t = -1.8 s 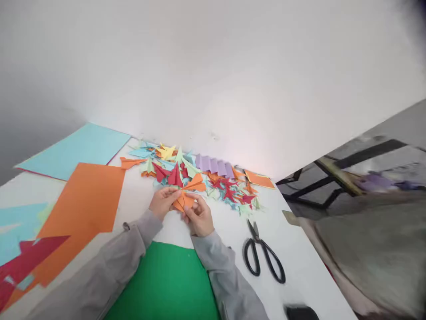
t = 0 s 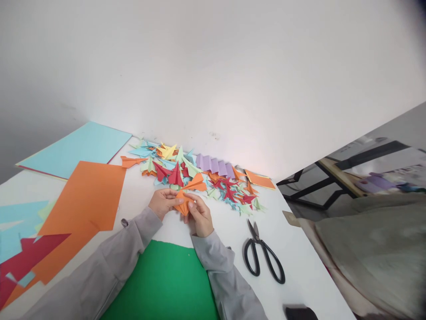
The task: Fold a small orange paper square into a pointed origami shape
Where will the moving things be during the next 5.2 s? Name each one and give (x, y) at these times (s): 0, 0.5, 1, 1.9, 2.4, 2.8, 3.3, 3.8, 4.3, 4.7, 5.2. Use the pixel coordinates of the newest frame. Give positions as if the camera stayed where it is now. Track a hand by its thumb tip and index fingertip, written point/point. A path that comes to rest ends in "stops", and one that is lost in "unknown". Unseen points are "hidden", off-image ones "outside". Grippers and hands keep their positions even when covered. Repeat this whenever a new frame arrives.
left hand: (186, 199)/(180, 196) (186, 201)/(179, 194) (186, 201)/(181, 195) (183, 191)/(185, 190) (188, 203)/(185, 195) (185, 196)/(183, 192) (187, 201)/(182, 195) (186, 198)/(181, 192) (185, 197)/(180, 192) (187, 200)/(181, 194) (188, 202)/(182, 196)
right hand: (189, 202)/(185, 195) (180, 206)/(183, 214) (181, 205)/(182, 209) (185, 204)/(187, 209) (184, 205)/(184, 210) (184, 205)/(183, 209) (186, 203)/(184, 209) (185, 205)/(183, 212) (184, 210)/(184, 212) (185, 203)/(183, 211) (187, 200)/(186, 208)

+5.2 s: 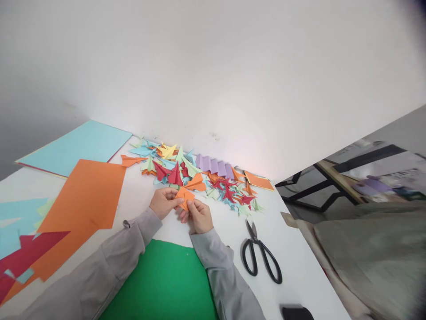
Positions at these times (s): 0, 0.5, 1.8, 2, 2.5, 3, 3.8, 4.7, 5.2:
small orange folded paper: (185, 197) (184, 199) (187, 204) (187, 207) (188, 206) (190, 205) (190, 208) stops
left hand: (187, 202)/(182, 195) (187, 200)/(182, 195) (190, 204)/(184, 206) (192, 204)/(184, 208) (193, 210)/(187, 217) (189, 213)/(189, 214) (195, 215)/(187, 219) (196, 214)/(188, 218) (194, 208)/(189, 214)
right hand: (187, 199)/(185, 208) (184, 202)/(184, 212) (191, 198)/(188, 202) (190, 198)/(188, 205) (193, 197)/(190, 205) (196, 196)/(192, 204) (190, 199)/(190, 203) stops

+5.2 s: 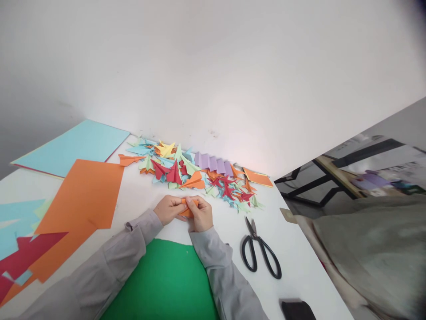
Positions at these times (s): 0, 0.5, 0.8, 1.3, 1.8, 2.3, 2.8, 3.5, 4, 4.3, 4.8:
left hand: (193, 206)/(188, 213) (191, 207)/(186, 213) (190, 208)/(190, 212) (190, 211)/(192, 211) (192, 214)/(197, 209) (194, 207)/(194, 207) stops
right hand: (187, 199)/(185, 201) (188, 198)/(188, 203) (190, 196)/(189, 201) (192, 196)/(190, 200) (192, 195)/(190, 200) (192, 195)/(192, 202) (188, 200)/(190, 201) (190, 199)/(191, 201) (189, 199)/(189, 200) (189, 199)/(189, 200) (200, 193)/(190, 197)

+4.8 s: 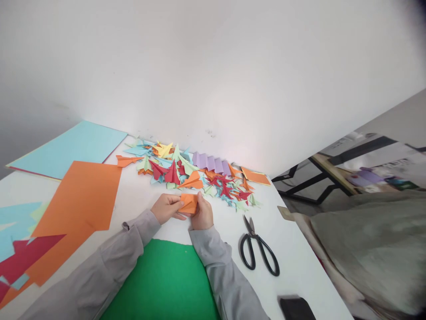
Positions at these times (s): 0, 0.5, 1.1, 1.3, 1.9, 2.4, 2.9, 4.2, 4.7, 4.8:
small orange folded paper: (188, 204) (183, 195) (182, 195) (181, 196) (181, 197) (181, 197) (182, 199) (186, 202) stops
left hand: (191, 204)/(191, 205) (184, 195)/(185, 196) (190, 204)/(187, 199) (188, 203)/(186, 199) (189, 204)/(185, 199) (190, 203)/(186, 206) (189, 207)/(187, 208) stops
right hand: (198, 192)/(188, 197) (188, 197)/(188, 198) (188, 197)/(189, 204) (186, 198)/(187, 202) (187, 198)/(187, 203) (185, 199)/(187, 206) (186, 198)/(187, 204) stops

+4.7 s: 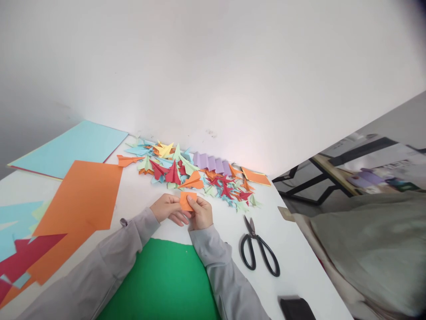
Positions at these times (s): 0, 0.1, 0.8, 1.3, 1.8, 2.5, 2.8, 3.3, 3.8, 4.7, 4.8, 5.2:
small orange folded paper: (188, 202) (188, 202) (189, 201) (188, 203) (189, 197) (188, 198) (186, 192) (185, 203) (184, 202) (179, 205) stops
left hand: (189, 209)/(187, 211) (189, 210)/(187, 210) (189, 206)/(184, 209) (192, 206)/(188, 212) (189, 210)/(186, 187) (182, 201)/(189, 194) (184, 194)/(187, 198) (188, 201)/(182, 210) (186, 198)/(183, 203) (181, 195)/(180, 200) stops
right hand: (188, 196)/(186, 200) (189, 196)/(187, 201) (190, 195)/(188, 198) (192, 195)/(189, 202) (198, 192)/(190, 194) (197, 193)/(187, 199) (198, 193)/(192, 197) (188, 198)/(186, 202) (192, 195)/(186, 203) (185, 197)/(184, 211) (184, 198)/(184, 212) (181, 200)/(183, 212)

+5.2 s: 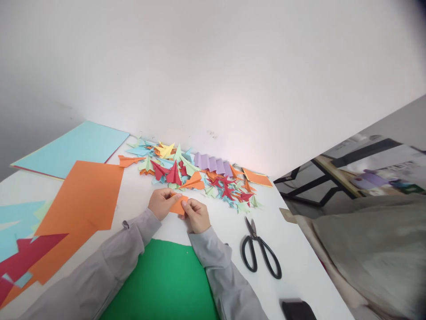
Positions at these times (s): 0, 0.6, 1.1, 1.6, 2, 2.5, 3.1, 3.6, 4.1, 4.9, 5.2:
left hand: (182, 194)/(178, 201) (180, 192)/(180, 190) (179, 188)/(185, 192) (184, 197)/(187, 193) (184, 199)/(184, 191) (185, 199)/(182, 195) (186, 199)/(183, 197) (186, 200)/(183, 198) (185, 197)/(185, 195) (188, 200)/(185, 197) (188, 203)/(185, 198)
right hand: (182, 201)/(184, 212) (191, 196)/(191, 197) (187, 198)/(183, 200) (185, 201)/(182, 197) (187, 200)/(183, 198) (185, 199)/(185, 197) (185, 200)/(186, 195) (186, 202)/(186, 198) (188, 201)/(188, 198) (188, 199)/(188, 200) (191, 197)/(188, 201)

